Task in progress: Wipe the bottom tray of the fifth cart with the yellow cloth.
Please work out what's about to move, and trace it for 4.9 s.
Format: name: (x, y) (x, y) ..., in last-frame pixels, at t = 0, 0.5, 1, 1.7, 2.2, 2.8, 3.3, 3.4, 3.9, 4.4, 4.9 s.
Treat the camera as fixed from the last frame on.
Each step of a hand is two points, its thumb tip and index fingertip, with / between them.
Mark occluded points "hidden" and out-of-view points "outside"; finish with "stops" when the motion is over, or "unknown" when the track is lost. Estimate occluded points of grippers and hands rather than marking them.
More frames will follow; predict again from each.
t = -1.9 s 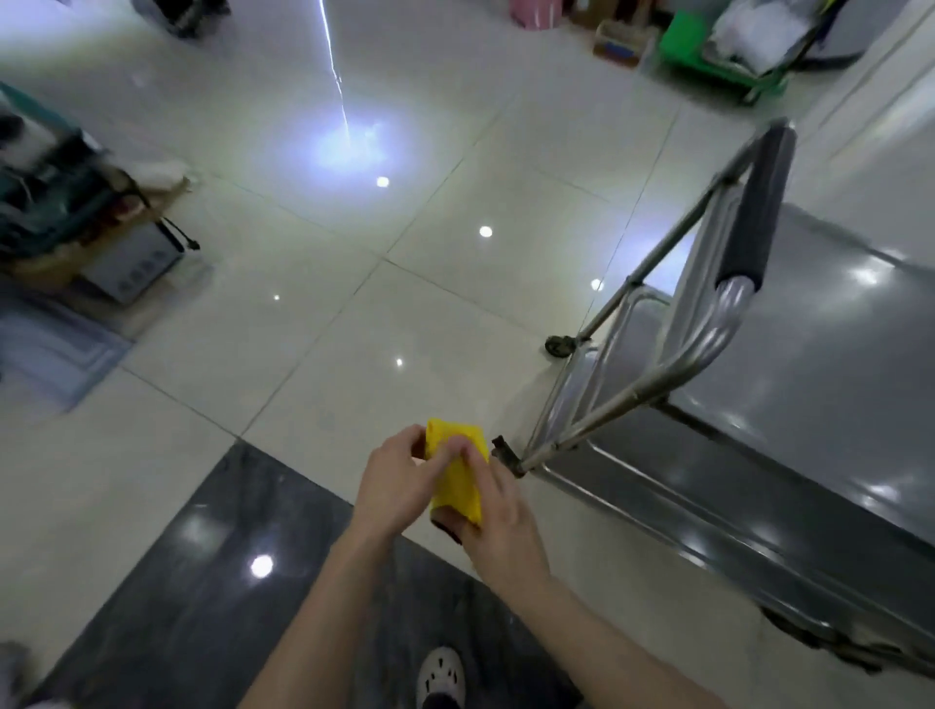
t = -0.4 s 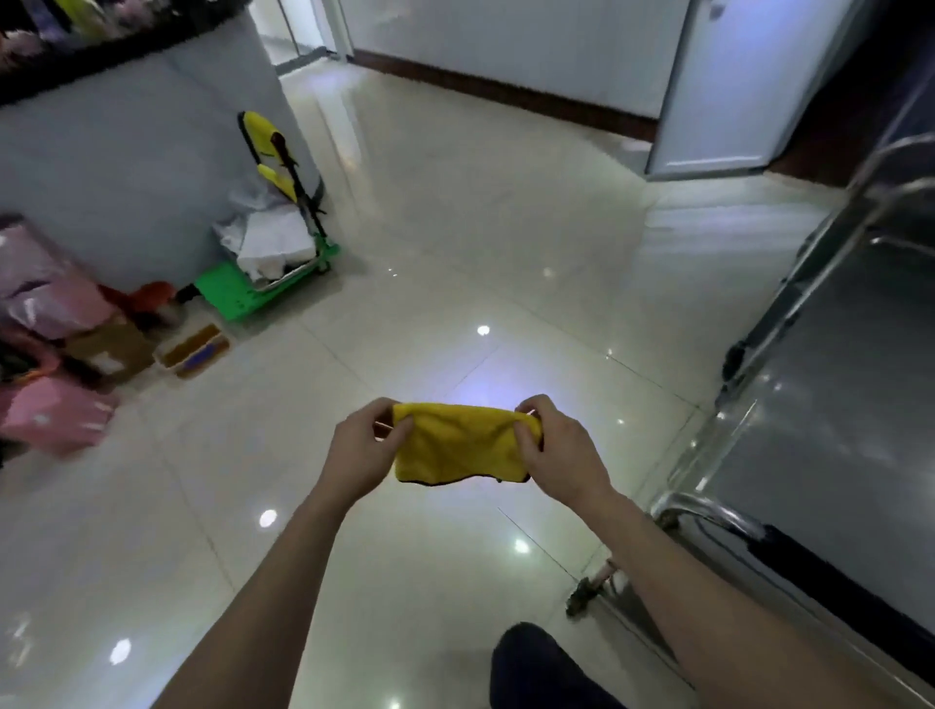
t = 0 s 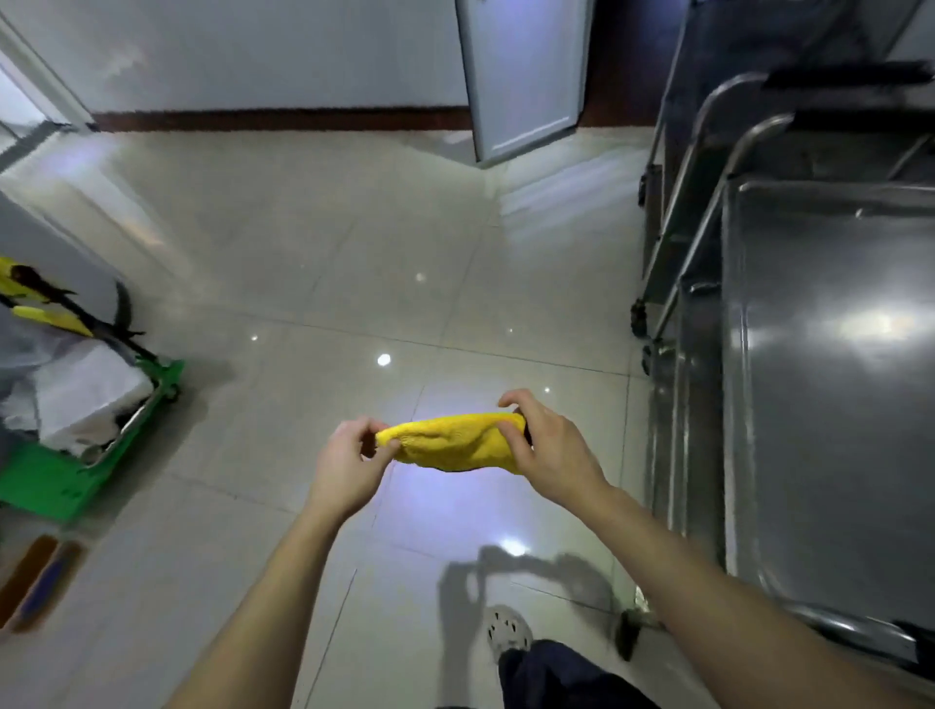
yellow cloth with black trim: (454, 441) (508, 320) (582, 297) (617, 315) (631, 363) (657, 384) (668, 399) (682, 407) (742, 382) (662, 370) (739, 378)
left hand: (394, 447)/(392, 446) (473, 300)/(472, 297) (573, 266)/(574, 265) (623, 292)/(619, 294) (634, 346)/(642, 344) (655, 339)/(653, 328) (678, 323)/(663, 326) stops
right hand: (505, 420)/(503, 407) (540, 334)/(547, 331) (609, 325)/(610, 332) (622, 340)/(623, 347) (620, 376)/(632, 383) (658, 380)/(677, 389) (662, 377)/(685, 388) (676, 382)/(702, 398) (727, 352)/(756, 365) (651, 352)/(673, 355) (725, 348)/(755, 363)

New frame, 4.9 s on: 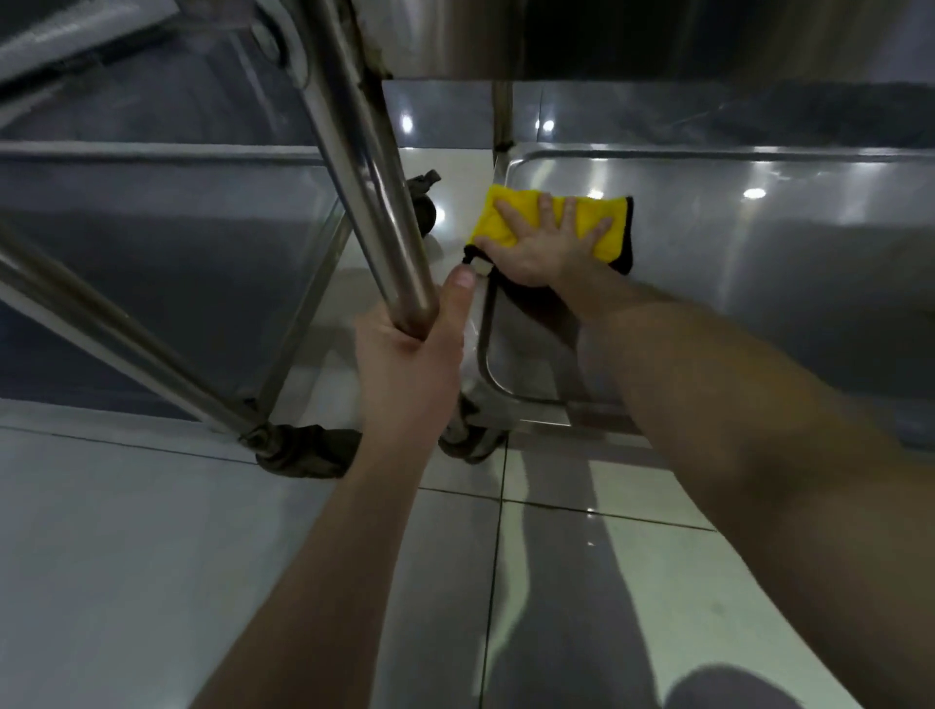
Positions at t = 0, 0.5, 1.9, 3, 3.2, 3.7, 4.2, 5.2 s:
yellow cloth with black trim: (555, 231) (549, 329) (728, 353) (899, 397) (870, 391) outside (828, 341) outside
left hand: (462, 277)/(453, 331) (466, 267)/(444, 339) (626, 436)/(585, 309) (683, 454)/(649, 311) (785, 466)/(746, 310) (797, 471)/(748, 336) (794, 470)/(749, 325) (792, 471)/(736, 329)
right hand: (476, 237)/(506, 204) (489, 373)/(477, 314) (651, 364)/(694, 283) (823, 388)/(847, 318) (792, 390)/(821, 313) outside (777, 341)/(770, 283) outside

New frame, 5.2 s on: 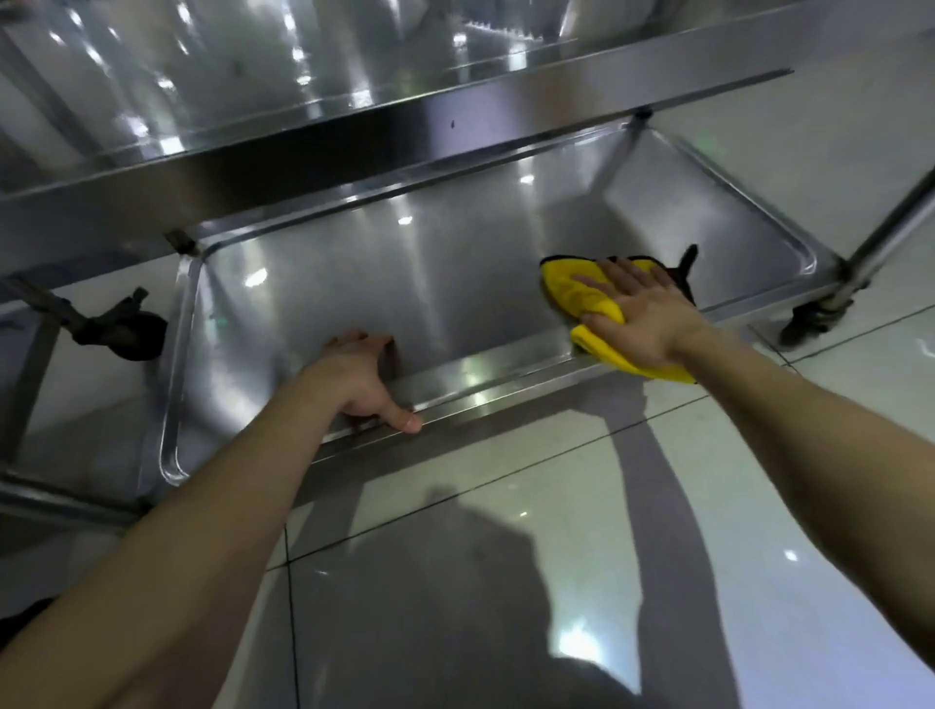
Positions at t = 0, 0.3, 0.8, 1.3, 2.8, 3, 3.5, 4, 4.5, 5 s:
yellow cloth with black trim: (619, 314) (637, 309) (703, 233) (551, 236) (593, 206) (581, 262) (568, 336) (451, 378) (600, 339) (494, 234)
left hand: (429, 435)/(387, 340) (552, 392)/(504, 291) (585, 372)/(528, 282) (591, 371)/(527, 286) (569, 381)/(524, 280) (574, 376)/(525, 279) (544, 397)/(481, 297) (416, 509)/(346, 365) (413, 495)/(351, 361) (406, 490)/(353, 364)
right hand: (582, 312)/(580, 267) (589, 313)/(595, 265) (663, 226)/(680, 193) (528, 249)/(522, 213) (558, 212)/(564, 179) (555, 272)/(544, 236) (530, 351)/(526, 308) (401, 411)/(419, 360) (572, 374)/(572, 309) (443, 242)/(458, 200)

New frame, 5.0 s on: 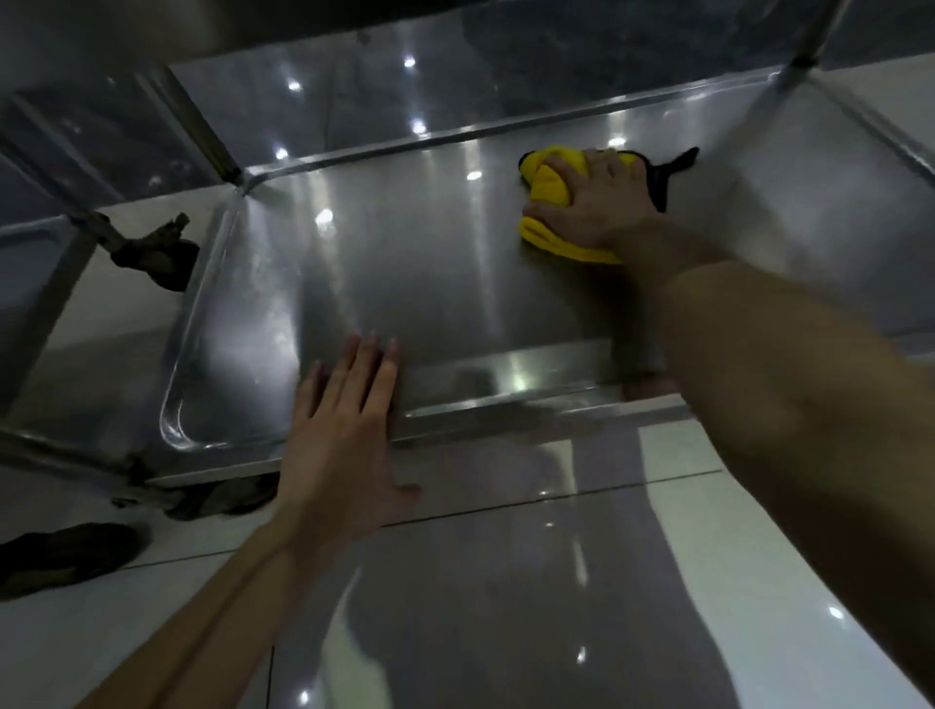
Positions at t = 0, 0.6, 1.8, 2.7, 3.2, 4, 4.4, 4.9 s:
yellow cloth with black trim: (587, 202) (475, 386) (278, 313) (315, 391) (243, 493) outside hidden hidden
left hand: (425, 501)/(386, 340) (425, 483)/(363, 327) outside/(43, 437) (43, 425)/(69, 424) (140, 501)/(157, 526) unknown
right hand: (521, 204)/(549, 153) (428, 424)/(418, 353) (188, 328)/(240, 269) (248, 406)/(267, 349) (64, 400)/(191, 382) outside unknown

